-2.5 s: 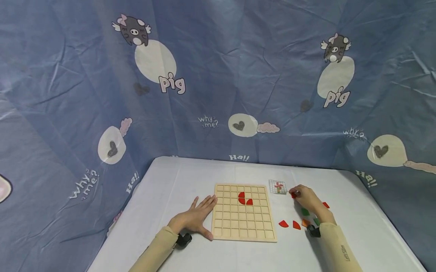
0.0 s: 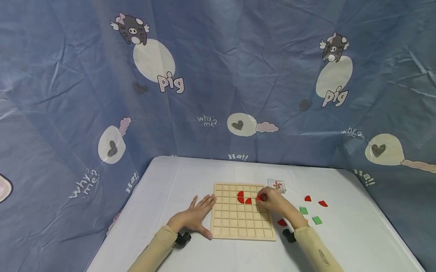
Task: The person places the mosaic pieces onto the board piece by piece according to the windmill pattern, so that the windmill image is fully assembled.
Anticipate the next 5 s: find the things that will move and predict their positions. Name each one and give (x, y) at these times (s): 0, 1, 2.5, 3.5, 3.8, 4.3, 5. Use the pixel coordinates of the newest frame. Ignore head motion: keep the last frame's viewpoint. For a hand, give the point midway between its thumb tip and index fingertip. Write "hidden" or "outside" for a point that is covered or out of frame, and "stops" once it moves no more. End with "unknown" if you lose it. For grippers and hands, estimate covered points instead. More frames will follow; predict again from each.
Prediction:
right hand: (253, 200) (249, 201) (267, 196) (305, 198) (304, 199) (299, 199) (297, 199)

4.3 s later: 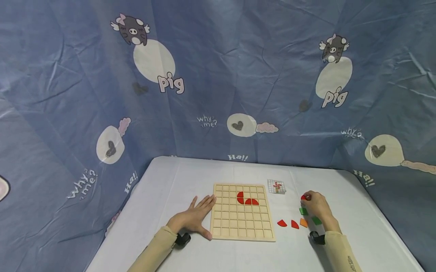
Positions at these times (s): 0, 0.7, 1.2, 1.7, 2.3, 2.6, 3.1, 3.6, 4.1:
red quarter-circle mosaic piece: (304, 197) (299, 198) (296, 197) (282, 193) (265, 194) (253, 198) (237, 203) (232, 206) (232, 206)
right hand: (299, 200) (297, 200) (292, 199) (277, 195) (259, 196) (247, 199) (231, 205) (228, 207) (227, 207)

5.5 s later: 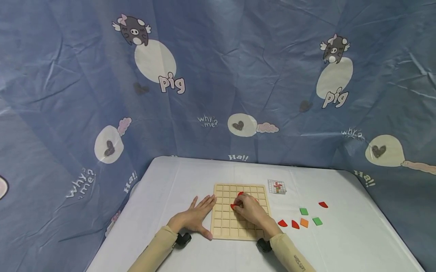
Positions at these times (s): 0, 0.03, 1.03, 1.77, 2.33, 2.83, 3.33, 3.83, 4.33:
red quarter-circle mosaic piece: (324, 205) (324, 205) (324, 205) (325, 203) (324, 203) (322, 202) (320, 202) (318, 202) (297, 197)
right hand: (229, 206) (230, 205) (284, 195) (320, 204) (320, 205) (318, 203) (317, 203) (314, 204) (290, 198)

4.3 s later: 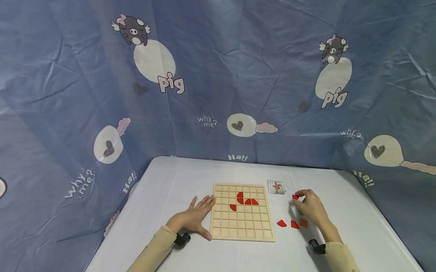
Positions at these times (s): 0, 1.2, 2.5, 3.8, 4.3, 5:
red quarter-circle mosaic piece: (296, 197) (242, 207) stops
right hand: (290, 199) (236, 208) stops

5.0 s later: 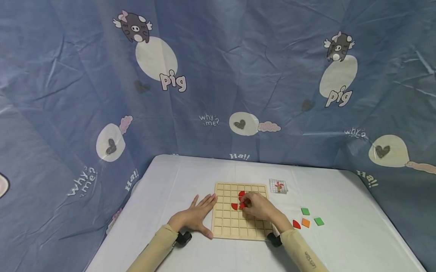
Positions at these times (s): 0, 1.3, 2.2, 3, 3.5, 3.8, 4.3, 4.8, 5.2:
red quarter-circle mosaic piece: (296, 224) (296, 224) (296, 224) (296, 224) (296, 223) (295, 222) (293, 215) (270, 206) (255, 204)
right hand: (238, 207) (237, 207) (254, 208) (289, 220) (290, 224) (290, 224) (286, 215) (264, 208) (249, 206)

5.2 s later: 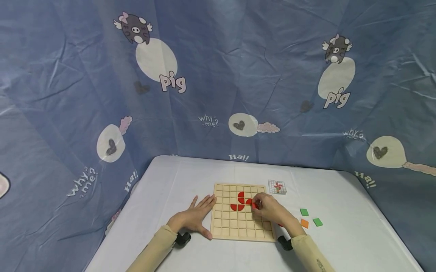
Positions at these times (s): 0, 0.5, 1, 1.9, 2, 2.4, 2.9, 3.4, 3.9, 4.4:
right hand: (248, 207) (243, 208) (243, 208) (243, 208) (243, 208) (248, 206) (272, 212) (279, 224) (280, 221) (278, 218)

